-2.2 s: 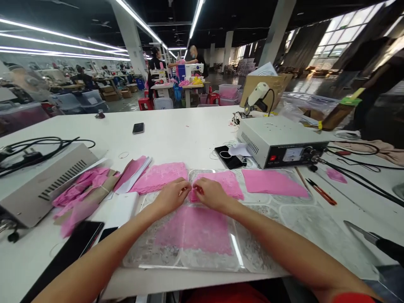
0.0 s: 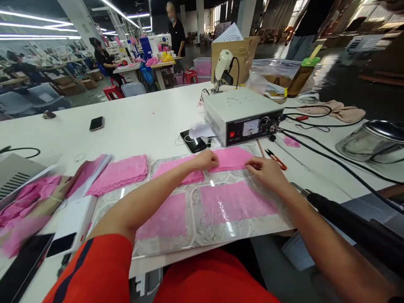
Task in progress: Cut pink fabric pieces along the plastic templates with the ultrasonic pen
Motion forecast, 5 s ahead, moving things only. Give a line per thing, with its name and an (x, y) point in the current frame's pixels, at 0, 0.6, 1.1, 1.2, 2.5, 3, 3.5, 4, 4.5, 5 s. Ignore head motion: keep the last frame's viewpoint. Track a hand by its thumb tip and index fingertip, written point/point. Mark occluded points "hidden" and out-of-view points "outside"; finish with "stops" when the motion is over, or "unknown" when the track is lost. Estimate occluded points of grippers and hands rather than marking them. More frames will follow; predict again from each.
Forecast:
plain pink fabric piece: (230, 158) (226, 159) (231, 161) (228, 186) (232, 202) (232, 202) (233, 202) (231, 203) (227, 210) (227, 210)
plain pink fabric piece: hidden hidden hidden hidden hidden hidden hidden hidden (223, 199) (164, 215)
left hand: (222, 167)/(221, 162) (221, 161)/(220, 157) (212, 171)/(211, 176) (211, 192)/(209, 197) (211, 226)/(210, 229) (210, 225)/(209, 228) (208, 218)/(208, 227) (208, 213)/(207, 221) (203, 213)/(202, 217) (186, 193)/(193, 207)
right hand: (248, 167)/(246, 169) (234, 164)/(233, 160) (249, 175)/(244, 175) (253, 193)/(246, 194) (263, 213)/(251, 211) (263, 212)/(252, 210) (263, 213)/(253, 209) (253, 216)/(245, 204) (256, 201)/(246, 201) (197, 192)/(185, 197)

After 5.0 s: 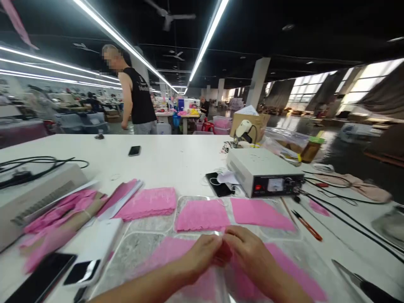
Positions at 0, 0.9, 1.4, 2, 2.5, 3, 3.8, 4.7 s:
black ultrasonic cutting pen: (377, 294) (377, 294) (377, 294) (377, 294) (377, 294) (377, 294) (377, 294) outside
plain pink fabric piece: (222, 252) (201, 265) (193, 264) (189, 265) (176, 245) stops
left hand: (228, 237)/(230, 257) (187, 257)/(185, 254) (167, 258)/(178, 242) (155, 260)/(172, 244) (168, 283)/(179, 263) (169, 290)/(176, 263) (219, 269)/(233, 264) (299, 290)/(310, 279)
right hand: (238, 238)/(225, 241) (237, 288)/(231, 288) (222, 286)/(219, 292) (214, 282)/(210, 286) (219, 255)/(217, 258) (215, 250)/(210, 243) (302, 262)/(291, 256) outside

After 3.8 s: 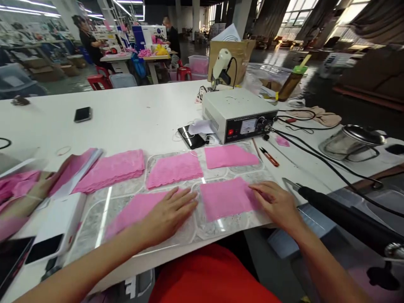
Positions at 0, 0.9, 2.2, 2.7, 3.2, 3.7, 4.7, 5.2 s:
black ultrasonic cutting pen: (341, 216) (360, 216) outside outside (389, 215) (392, 218) (400, 225) (363, 220)
left hand: (184, 214)/(198, 205) (248, 208)/(258, 198) (248, 209)/(257, 198) (249, 208)/(258, 198) (245, 206)/(253, 197) (229, 204)/(237, 199) (245, 208)/(255, 195) (242, 207)/(251, 193)
right hand: (253, 189)/(247, 187) (313, 208)/(350, 202) (372, 212)/(363, 205) (360, 209)/(356, 203) (373, 217)/(365, 206) unknown

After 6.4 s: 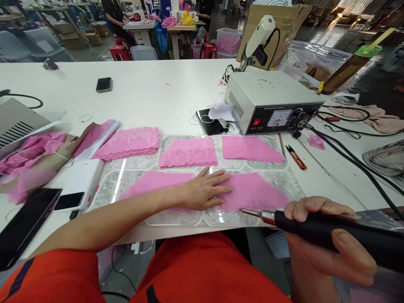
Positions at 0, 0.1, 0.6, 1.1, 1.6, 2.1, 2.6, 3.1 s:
black ultrasonic cutting pen: (338, 235) (338, 235) (320, 228) (302, 226) (298, 228) (276, 223) (251, 220) (243, 217)
right hand: (332, 231)/(326, 213) (332, 232)/(325, 213) (319, 228)/(309, 210) (291, 224)/(283, 207) (282, 223)/(277, 212) (292, 222)/(285, 210) (250, 223)/(244, 203) (240, 221)/(235, 201)

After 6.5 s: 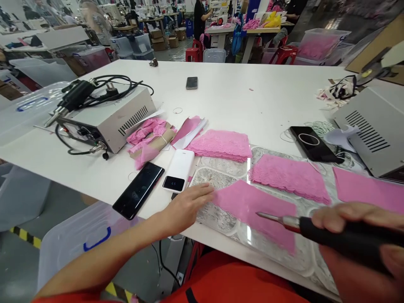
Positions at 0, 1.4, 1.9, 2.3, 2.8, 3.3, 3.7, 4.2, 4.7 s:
black ultrasonic cutting pen: (353, 242) (284, 205) (283, 205) (288, 197) (281, 195) (369, 184) (335, 178) (331, 180) (321, 184)
left hand: (192, 200)/(216, 197) (194, 210)/(211, 204) (192, 210)/(211, 204) (192, 209)/(213, 201) (193, 209)/(213, 201) (202, 206)/(220, 200) (208, 208)/(220, 200) (209, 209)/(220, 200) (210, 213)/(220, 204)
right hand: (364, 236)/(361, 221) (252, 195)/(251, 189) (253, 194)/(252, 189) (255, 186)/(256, 180) (249, 185)/(250, 183) (322, 169)/(325, 166) (298, 166)/(300, 164) (294, 169)/(298, 167) (284, 174)/(287, 172)

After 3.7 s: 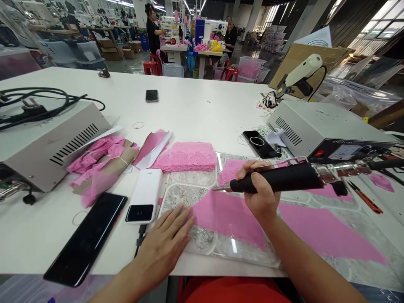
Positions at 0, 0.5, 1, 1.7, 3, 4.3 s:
black ultrasonic cutting pen: (278, 179) (275, 182) (270, 187) (265, 193) (303, 186) (316, 186)
left hand: (185, 233)/(196, 219) (186, 234)/(196, 220) (187, 239)/(196, 224) (187, 244)/(195, 226) (193, 237)/(205, 222) (191, 236)/(203, 220)
right hand: (252, 173)/(253, 171) (250, 176)/(252, 174) (243, 182)/(246, 180) (237, 189)/(239, 187) (273, 179)/(274, 177) (284, 180)/(286, 177)

